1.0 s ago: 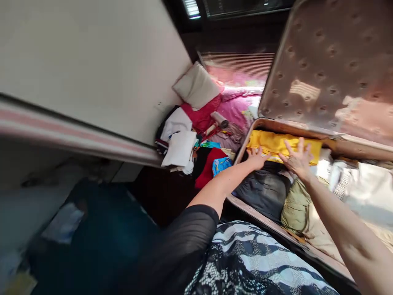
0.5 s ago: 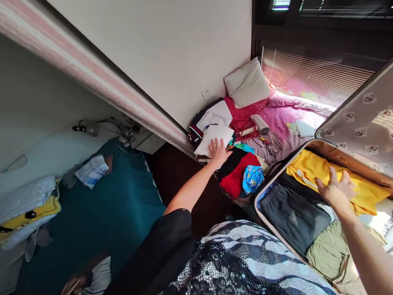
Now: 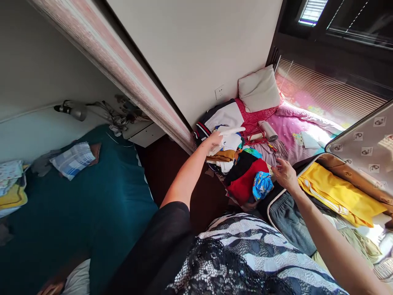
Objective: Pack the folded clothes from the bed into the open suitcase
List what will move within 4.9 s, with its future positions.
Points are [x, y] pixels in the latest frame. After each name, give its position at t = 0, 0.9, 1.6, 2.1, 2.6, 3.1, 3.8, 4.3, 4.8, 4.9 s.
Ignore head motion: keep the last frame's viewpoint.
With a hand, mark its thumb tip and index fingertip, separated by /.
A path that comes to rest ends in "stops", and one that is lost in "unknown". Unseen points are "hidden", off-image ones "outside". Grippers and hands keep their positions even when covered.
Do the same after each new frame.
white folded garment: [227, 133] [275, 189] [346, 211] [332, 187] [336, 190] [332, 190] stops
white and blue printed jersey: [230, 143] [230, 143] [230, 143] [230, 143] [230, 143] [228, 139] [226, 138] [277, 133] [312, 222] [301, 221]
mustard brown garment: [223, 156] [223, 156] [223, 156] [223, 156] [223, 156] [223, 156] [223, 156] [223, 143] stops
left hand: [224, 136]/[225, 133] [266, 167]/[267, 173] unknown
right hand: [272, 167]/[272, 159] [296, 189]/[291, 185] [356, 227]/[357, 221] [325, 195]/[335, 187] [323, 194]/[330, 191] [271, 164]/[270, 159] [228, 137]/[234, 138] [284, 138]/[286, 131] [317, 232]/[318, 229] [305, 233]/[306, 234]

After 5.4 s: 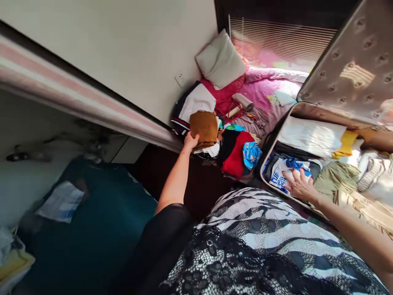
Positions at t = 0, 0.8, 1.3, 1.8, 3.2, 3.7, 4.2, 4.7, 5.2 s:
mustard brown garment: [204, 129] [200, 124] [185, 114] [268, 120] [392, 224] [373, 218] [383, 223] [356, 223] hidden
small white folded garment: [210, 150] [210, 150] [210, 150] [210, 150] [210, 150] [210, 150] [210, 150] [205, 132] [207, 134]
left hand: [199, 135]/[192, 132] [201, 136]/[203, 130] [176, 116]/[177, 117] [233, 121]/[238, 119] [356, 205]/[352, 190] [331, 218]/[352, 222] [336, 208]/[344, 207] [213, 136]/[205, 130] [201, 136]/[192, 134]
right hand: [284, 184]/[282, 174] [232, 151]/[230, 149] [214, 125]/[217, 126] [296, 133]/[294, 120] outside [357, 229]/[372, 207] [372, 227]/[364, 207] [284, 156]/[281, 150] [221, 142]/[220, 141]

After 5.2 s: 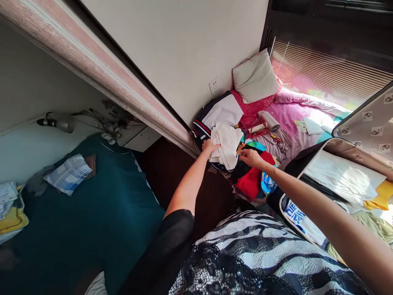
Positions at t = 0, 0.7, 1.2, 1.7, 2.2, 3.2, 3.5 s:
small white folded garment: [226, 144] [226, 144] [227, 143] [227, 142] [235, 145] [236, 158] [236, 155]
left hand: [220, 146]/[211, 141] [216, 147]/[212, 142] [215, 148]/[214, 145] [216, 144]/[215, 147] [213, 145]/[213, 149] [224, 165]/[217, 164] [232, 165]/[227, 157]
right hand: [240, 158]/[239, 156] [229, 155]/[230, 150] [227, 150]/[228, 147] unknown

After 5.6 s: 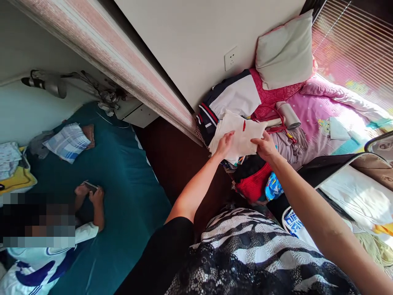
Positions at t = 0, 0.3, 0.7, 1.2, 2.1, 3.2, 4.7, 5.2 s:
small white folded garment: [246, 139] [231, 136] [233, 137] [285, 181] outside stops
small blue patterned cloth: [274, 187] [274, 187] [274, 187] [274, 187] [274, 187] [273, 179] hidden outside
left hand: [232, 131]/[235, 131] [214, 131]/[215, 132] [225, 138]/[221, 135] [273, 182]/[269, 164] [314, 227]/[305, 209] [271, 179]/[269, 166] [342, 253]/[321, 236] [325, 241]/[308, 228]
right hand: [247, 137]/[248, 127] [228, 140]/[229, 135] [226, 144]/[226, 141] [286, 198]/[280, 182] outside [340, 212]/[349, 202] unknown

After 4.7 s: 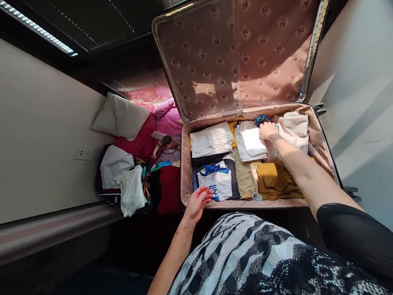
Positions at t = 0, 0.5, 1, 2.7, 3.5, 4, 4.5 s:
white garment with red mark: [131, 191] [131, 191] [130, 188] [92, 202] [202, 138] [209, 142] [206, 145]
left hand: [210, 189]/[208, 188] [194, 195]/[195, 195] [146, 191]/[139, 190] [91, 205]/[105, 195] [198, 158]/[209, 150] [214, 153]/[212, 141] [182, 175]/[184, 167]

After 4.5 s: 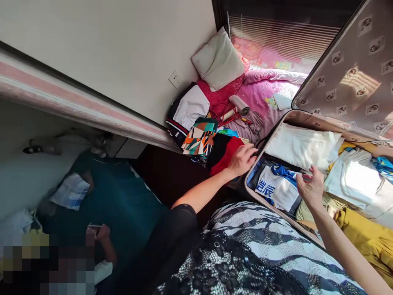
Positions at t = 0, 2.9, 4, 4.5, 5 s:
red and black garment: [225, 153] [277, 186] [278, 192] stops
left hand: [254, 158]/[258, 151] [261, 177]/[262, 169] [206, 143]/[208, 142] [194, 140]/[191, 138] [220, 148]/[220, 145]
right hand: [293, 173]/[303, 162] [277, 196]/[272, 186] [235, 165]/[231, 157] [203, 140]/[204, 137] unknown

